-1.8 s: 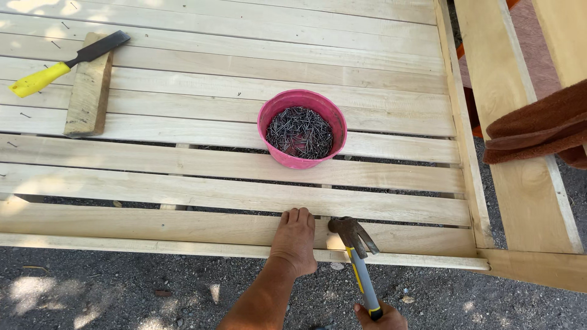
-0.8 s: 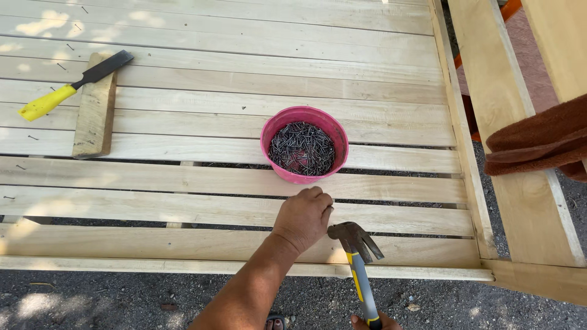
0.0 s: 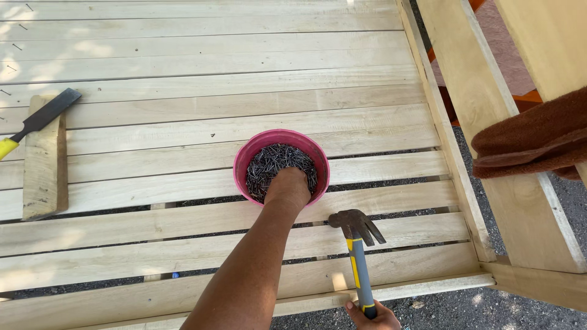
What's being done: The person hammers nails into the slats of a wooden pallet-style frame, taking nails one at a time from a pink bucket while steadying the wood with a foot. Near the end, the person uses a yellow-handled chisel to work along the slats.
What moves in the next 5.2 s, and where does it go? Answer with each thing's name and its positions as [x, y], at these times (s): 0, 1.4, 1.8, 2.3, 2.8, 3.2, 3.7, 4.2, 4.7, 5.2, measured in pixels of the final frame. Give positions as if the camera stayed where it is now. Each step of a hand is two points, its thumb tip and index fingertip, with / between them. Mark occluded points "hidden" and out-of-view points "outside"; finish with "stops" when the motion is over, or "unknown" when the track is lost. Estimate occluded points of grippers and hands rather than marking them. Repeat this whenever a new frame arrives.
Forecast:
claw hammer with gray and yellow handle: [357, 252] [347, 258] [438, 281] [473, 303] [476, 323] [477, 320] [486, 299] [476, 296] [483, 290] [483, 296]
small steel nail: hidden [339, 169] [394, 218] [447, 246] [465, 250] [464, 254] [467, 254] hidden hidden hidden
left hand: [302, 186]/[306, 184] [343, 170]/[344, 166] [399, 221]/[400, 220] [451, 248]/[453, 246] [465, 250]/[464, 251] [461, 257]/[462, 254] [465, 256]/[461, 254] [468, 256]/[460, 257] [465, 256]/[462, 255] [472, 260]/[462, 257]
right hand: [344, 297]/[350, 296] [349, 301]/[352, 304] [423, 317]/[431, 320] [446, 324]/[458, 329] outside [450, 327]/outside [459, 325]/[475, 329] outside outside outside

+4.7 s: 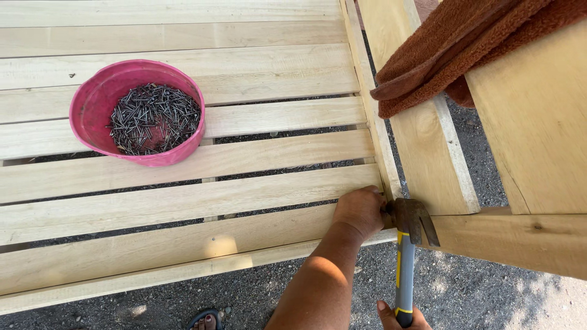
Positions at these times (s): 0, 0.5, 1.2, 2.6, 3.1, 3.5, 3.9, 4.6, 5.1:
claw hammer with gray and yellow handle: [405, 249] [406, 255] [410, 244] [427, 249] [405, 246] [421, 253] [415, 245] [401, 249] [339, 239]
left hand: [382, 213]/[380, 212] [388, 216]/[380, 214] [347, 216]/[347, 212] [348, 214]/[347, 206] [349, 217]/[348, 208] [347, 216]/[349, 207] [321, 221]/[332, 207] [210, 151]/[211, 136] [184, 157]/[188, 135]
right hand: [379, 293]/[399, 296] [380, 298]/[397, 309] [387, 292]/[404, 298] [394, 283]/[408, 292] [384, 286]/[393, 302] [384, 285]/[390, 292] [374, 276]/[380, 292] [365, 281]/[379, 295] [287, 256]/[293, 277]

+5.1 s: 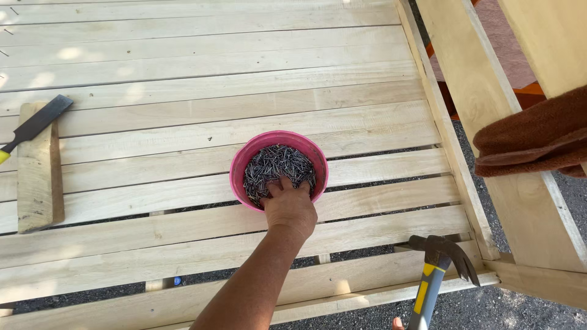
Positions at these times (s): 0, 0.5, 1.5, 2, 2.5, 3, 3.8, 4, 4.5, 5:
claw hammer with gray and yellow handle: [431, 279] [332, 200] [253, 168] [239, 175] [242, 208] [237, 222] [223, 262] [221, 278] [227, 292] [232, 293]
pink bucket of nails: [279, 171] [220, 142] [179, 98] [159, 147] stops
small steel nail: hidden hidden hidden hidden hidden [193, 168] [144, 219] [145, 252] [160, 256] [162, 257]
left hand: [304, 207]/[302, 187] [257, 163]/[258, 143] [223, 122]/[225, 118] [203, 144]/[212, 140] [191, 142]/[203, 137] [193, 168]/[198, 165] [145, 222]/[149, 218] [150, 251]/[153, 247] [163, 256]/[163, 254] [162, 258]/[162, 258]
right hand: [382, 292]/[388, 311] [322, 247]/[328, 265] [237, 209]/[243, 223] [219, 218]/[224, 235] [223, 253]/[231, 268] [213, 265]/[222, 280] [208, 316]/[228, 315] outside/[228, 325] outside outside

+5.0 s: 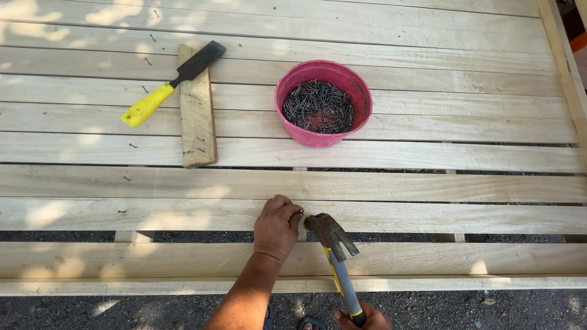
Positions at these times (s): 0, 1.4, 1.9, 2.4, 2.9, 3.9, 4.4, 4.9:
claw hammer with gray and yellow handle: [337, 260] [345, 250] [351, 245] [344, 223] [338, 222] [339, 215] [342, 205] [341, 204]
left hand: [300, 213]/[299, 213] [289, 214]/[289, 213] [301, 218]/[302, 215] [296, 187]/[301, 157] [309, 121]/[311, 124] [309, 130]/[308, 119] [313, 125]/[317, 125] [310, 111]/[312, 110]
right hand: [336, 309]/[347, 306] [339, 296]/[349, 290] [345, 297]/[360, 294] [336, 275]/[348, 281] [334, 271]/[347, 273] [344, 265]/[355, 270] [353, 245]/[361, 251] [353, 243]/[360, 253]

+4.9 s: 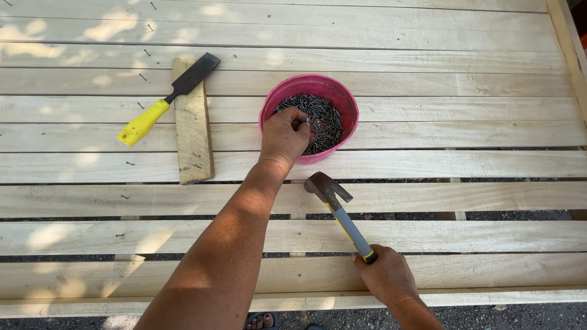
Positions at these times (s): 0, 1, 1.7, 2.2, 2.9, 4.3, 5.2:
claw hammer with gray and yellow handle: [342, 215] [343, 213] [345, 228] [345, 228] [340, 227] [343, 193] [337, 139]
pink bucket of nails: [309, 118] [309, 118] [309, 118] [309, 118] [309, 118] [304, 102] [285, 66]
small steel nail: [305, 121] [280, 152] [295, 194] [300, 194] [297, 197] hidden hidden
left hand: [306, 123]/[309, 122] [278, 150]/[278, 147] [297, 193]/[297, 193] [302, 198]/[301, 195] [293, 200]/[294, 195] [286, 146]/[286, 144] [305, 95]/[310, 88]
right hand: [355, 256]/[362, 266] [354, 256]/[365, 264] [357, 280]/[371, 290] [354, 279]/[368, 288] [343, 276]/[356, 278] [329, 245]/[339, 264] [330, 187]/[341, 202]

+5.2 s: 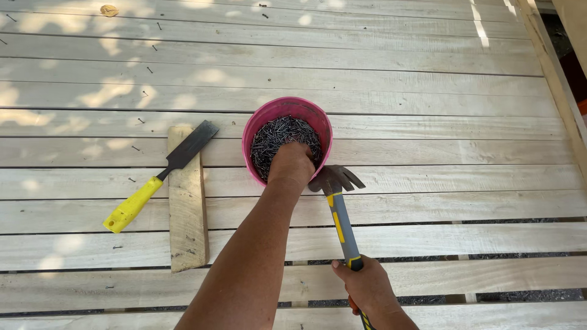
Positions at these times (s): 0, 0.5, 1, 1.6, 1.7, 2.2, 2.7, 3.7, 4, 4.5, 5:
claw hammer with gray and yellow handle: [339, 211] [338, 215] [338, 214] [343, 256] [343, 265] [343, 268] [345, 271] [341, 262] [340, 264] [344, 257] [351, 220]
small steel nail: hidden hidden [291, 159] [297, 234] [297, 236] [300, 239] [301, 240] hidden hidden hidden hidden
left hand: [306, 165]/[312, 157] [287, 162]/[292, 160] [289, 163]/[297, 150] [297, 237]/[298, 235] [296, 237]/[297, 236] [299, 242]/[300, 238] [300, 244]/[302, 239] [288, 242]/[288, 241] [288, 242]/[289, 242] [281, 175]/[282, 172] [294, 165]/[306, 155]
right hand: [334, 265]/[345, 282] [339, 262]/[348, 273] [340, 259]/[350, 275] [348, 311]/[364, 305] [348, 317]/[364, 308] [346, 320]/[362, 312] [342, 319]/[362, 315] [348, 313]/[364, 308] [335, 315]/[352, 310] [336, 303]/[353, 300] [352, 264]/[365, 271]

